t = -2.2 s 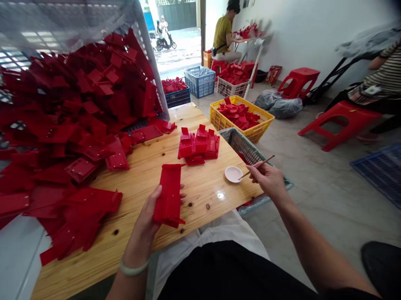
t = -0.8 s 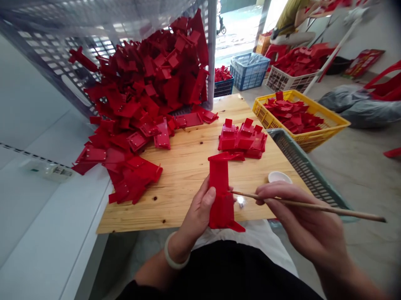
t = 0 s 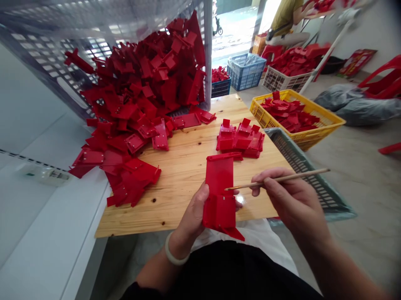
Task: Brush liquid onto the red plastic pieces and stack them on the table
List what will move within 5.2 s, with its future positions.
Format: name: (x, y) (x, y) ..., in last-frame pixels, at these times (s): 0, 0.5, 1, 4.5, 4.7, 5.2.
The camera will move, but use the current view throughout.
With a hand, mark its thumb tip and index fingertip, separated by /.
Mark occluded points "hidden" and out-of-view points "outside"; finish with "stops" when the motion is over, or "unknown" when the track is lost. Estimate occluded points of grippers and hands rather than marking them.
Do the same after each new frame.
thin wooden brush: (279, 179) (278, 178) (273, 181) (324, 178) (343, 179) (345, 183)
red plastic piece: (221, 195) (222, 194) (219, 194) (220, 139) stops
red plastic piece: hidden hidden hidden (202, 189) (211, 186) (223, 191)
left hand: (207, 181)/(232, 190) (207, 180)/(235, 191) (204, 180)/(232, 194) (199, 177)/(205, 172) (213, 178)/(222, 179) (208, 175)/(237, 191)
right hand: (265, 180)/(258, 179) (265, 178)/(258, 179) (262, 180)/(256, 183) (320, 172)/(320, 173) (321, 172)/(322, 176) (323, 177)/(317, 175)

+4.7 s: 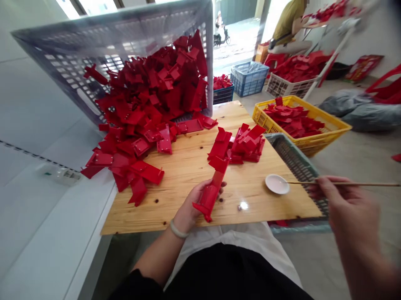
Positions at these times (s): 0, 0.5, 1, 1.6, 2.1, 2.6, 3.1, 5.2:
thin wooden brush: (338, 183) (336, 186) (288, 207) (278, 202) (276, 181) (269, 180) (270, 182) hidden
red plastic piece: (211, 188) (221, 192) (221, 192) (222, 190) (221, 194) (221, 193) (221, 192) hidden
left hand: (214, 181)/(222, 182) (207, 177)/(235, 193) (210, 183)/(229, 193) (214, 182)/(229, 189) (207, 178)/(235, 194) (206, 176)/(237, 194) (206, 176)/(236, 194) (135, 183)/(137, 181)
right hand: (315, 176)/(320, 181) (315, 180)/(311, 179) (257, 205)/(250, 197) (248, 201)/(244, 196) (262, 180)/(257, 180) (260, 180)/(255, 180) (261, 180)/(255, 183) unknown

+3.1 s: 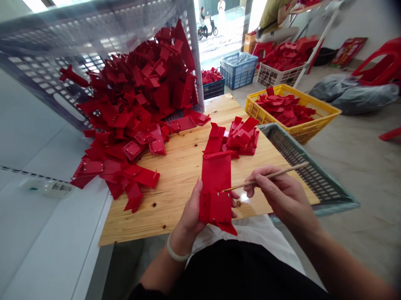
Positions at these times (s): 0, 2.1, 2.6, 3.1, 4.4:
thin wooden brush: (266, 177) hidden hidden (301, 170) hidden
red plastic piece: (142, 176) (142, 176) (141, 185) (136, 184) (215, 191)
left hand: (201, 176)/(232, 191) (129, 189)/(131, 187) (144, 179)/(137, 179) (133, 175)/(134, 174) (202, 180)/(232, 187)

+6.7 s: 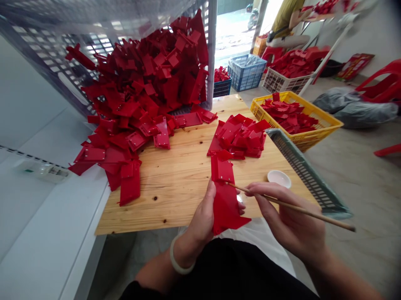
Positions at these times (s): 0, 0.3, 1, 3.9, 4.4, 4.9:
thin wooden brush: (288, 206) (287, 205) (278, 204) (302, 174) (310, 175) (319, 176)
red plastic piece: (130, 182) (130, 182) (130, 182) hidden (169, 182) (183, 184)
right hand: (255, 200)/(248, 190) (255, 200)/(249, 191) (253, 199)/(247, 191) (294, 175)/(295, 179) unknown

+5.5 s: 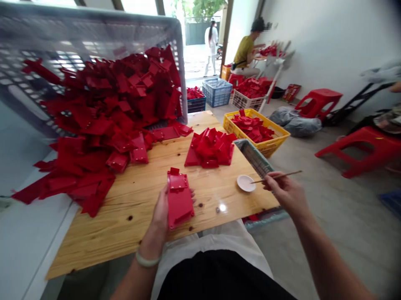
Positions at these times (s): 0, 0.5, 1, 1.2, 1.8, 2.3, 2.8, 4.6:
thin wooden brush: (276, 177) (249, 191) (239, 193) (238, 194) (242, 198) (240, 205) (240, 208) (336, 197)
red plastic piece: (180, 198) (195, 209) (198, 211) (198, 211) (198, 210) (199, 210) (198, 208) hidden
left hand: (171, 184)/(190, 186) (176, 190)/(208, 198) (180, 190)/(213, 198) (180, 189)/(212, 197) (179, 188)/(209, 204) (181, 188)/(204, 194) (181, 187)/(208, 201) unknown
right hand: (264, 176)/(267, 178) (230, 192)/(231, 189) (223, 194)/(222, 193) (222, 195)/(220, 194) (221, 199)/(218, 195) (219, 207)/(213, 199) (218, 208)/(212, 201) (314, 188)/(311, 186)

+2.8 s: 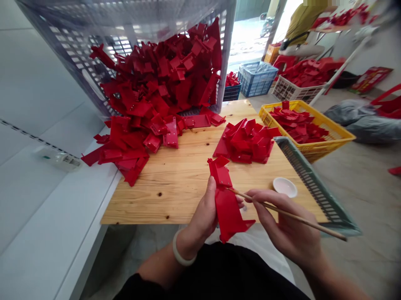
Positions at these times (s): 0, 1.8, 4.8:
thin wooden brush: (284, 212) outside hidden
right hand: (253, 205)/(249, 197) outside/(396, 209) unknown

